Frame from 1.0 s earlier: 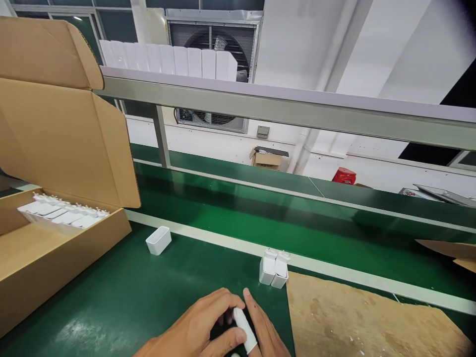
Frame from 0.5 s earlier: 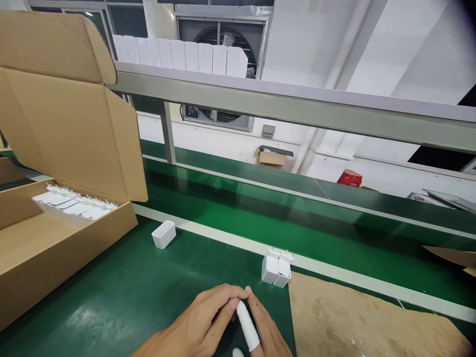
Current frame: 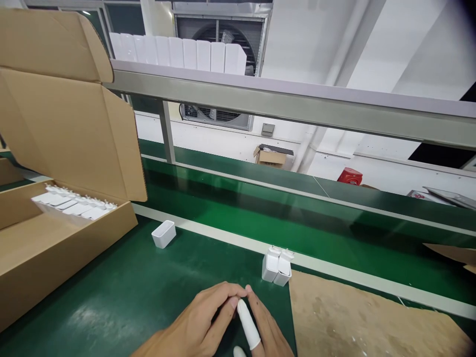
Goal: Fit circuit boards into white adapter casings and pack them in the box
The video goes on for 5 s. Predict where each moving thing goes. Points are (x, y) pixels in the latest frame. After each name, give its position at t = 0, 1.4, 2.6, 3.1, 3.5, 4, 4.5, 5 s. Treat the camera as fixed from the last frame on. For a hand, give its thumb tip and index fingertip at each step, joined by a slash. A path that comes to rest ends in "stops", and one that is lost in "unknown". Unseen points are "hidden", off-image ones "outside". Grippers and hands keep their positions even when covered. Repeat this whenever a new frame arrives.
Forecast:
left hand: (233, 299)/(248, 299) (235, 300)/(247, 301) (240, 305)/(240, 316) (237, 298)/(237, 319) (239, 307)/(238, 317) (238, 307)/(238, 317) (239, 315)/(240, 316) (240, 315)/(240, 315)

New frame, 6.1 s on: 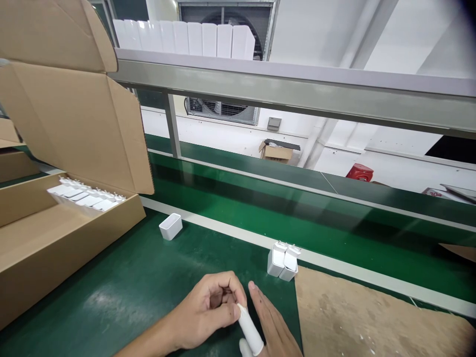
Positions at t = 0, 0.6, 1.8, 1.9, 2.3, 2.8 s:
left hand: (246, 309)/(241, 311) (229, 324)/(237, 319) stops
right hand: (256, 320)/(253, 288) (259, 325)/(251, 291) (255, 328)/(248, 294) stops

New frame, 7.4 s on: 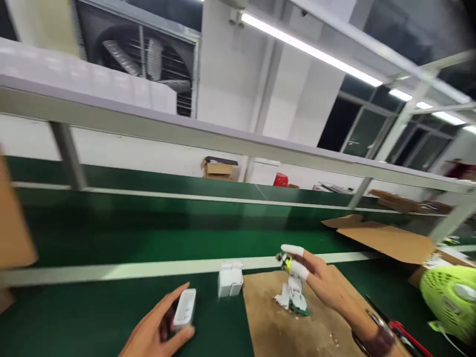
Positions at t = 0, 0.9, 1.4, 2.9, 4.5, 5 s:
white adapter casing: (184, 309) (169, 319) (175, 322) (184, 355) outside outside
circuit board with white plug cap: (287, 266) outside (197, 354) outside outside outside
left hand: (187, 323)/(186, 287) (180, 338)/(174, 299) (182, 346)/(180, 301) outside/(196, 320) outside/(204, 326) outside/(197, 343)
right hand: (286, 261)/(279, 250) outside/(202, 350) outside/(214, 322) outside/(210, 336) outside/(209, 339) outside/(205, 348)

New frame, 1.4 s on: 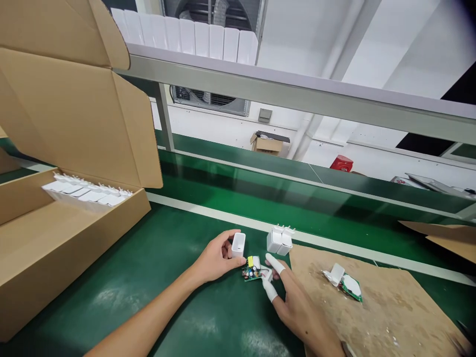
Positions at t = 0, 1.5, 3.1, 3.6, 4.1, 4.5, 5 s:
white adapter casing: (238, 245) (248, 265) (253, 270) (244, 275) (248, 279) (253, 274) (255, 274)
circuit board with white plug cap: (254, 270) (260, 271) (262, 272) (246, 274) (246, 276) (251, 271) (253, 272)
left hand: (244, 260)/(240, 234) (245, 269)/(257, 248) (250, 277)/(262, 254) (246, 287)/(256, 262) (250, 305)/(246, 242) (256, 300)/(249, 237) (248, 273)/(250, 259)
right hand: (273, 283)/(268, 256) (272, 289)/(270, 261) (269, 290)/(268, 262) (275, 285)/(264, 267) (264, 292)/(254, 278) (263, 288)/(250, 276) (265, 286)/(253, 274)

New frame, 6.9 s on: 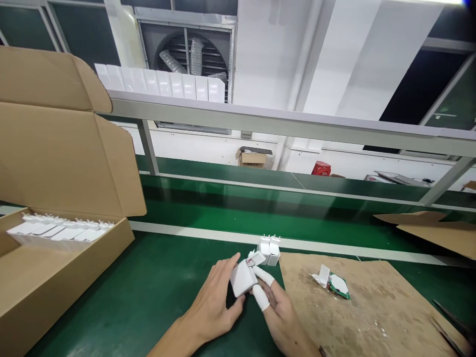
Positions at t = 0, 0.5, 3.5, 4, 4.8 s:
white adapter casing: (243, 278) (238, 254) hidden (253, 256) (253, 256)
left hand: (238, 293)/(241, 256) (241, 266)/(240, 238) unknown
right hand: (256, 287)/(251, 270) (285, 262)/(285, 246) unknown

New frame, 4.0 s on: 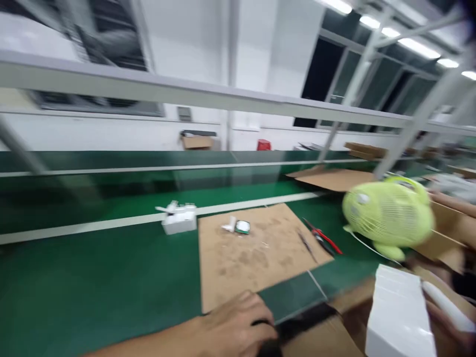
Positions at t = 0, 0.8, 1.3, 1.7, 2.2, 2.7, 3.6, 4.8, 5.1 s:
circuit board with white plug cap: (242, 227) (242, 227) hidden hidden hidden hidden hidden (232, 230) (180, 253)
row of empty white casings: hidden (34, 291) (68, 267) (53, 256) outside outside (14, 259) outside outside
white adapter casing: hidden hidden (124, 249) (104, 247) (32, 286) outside (5, 280) (123, 265) (124, 268)
left hand: (262, 340)/(284, 343) (20, 325)/(20, 303) (48, 292)/(14, 277) (30, 280)/outside outside outside (25, 268)/outside (137, 267)/(130, 264) (123, 278)/(130, 258)

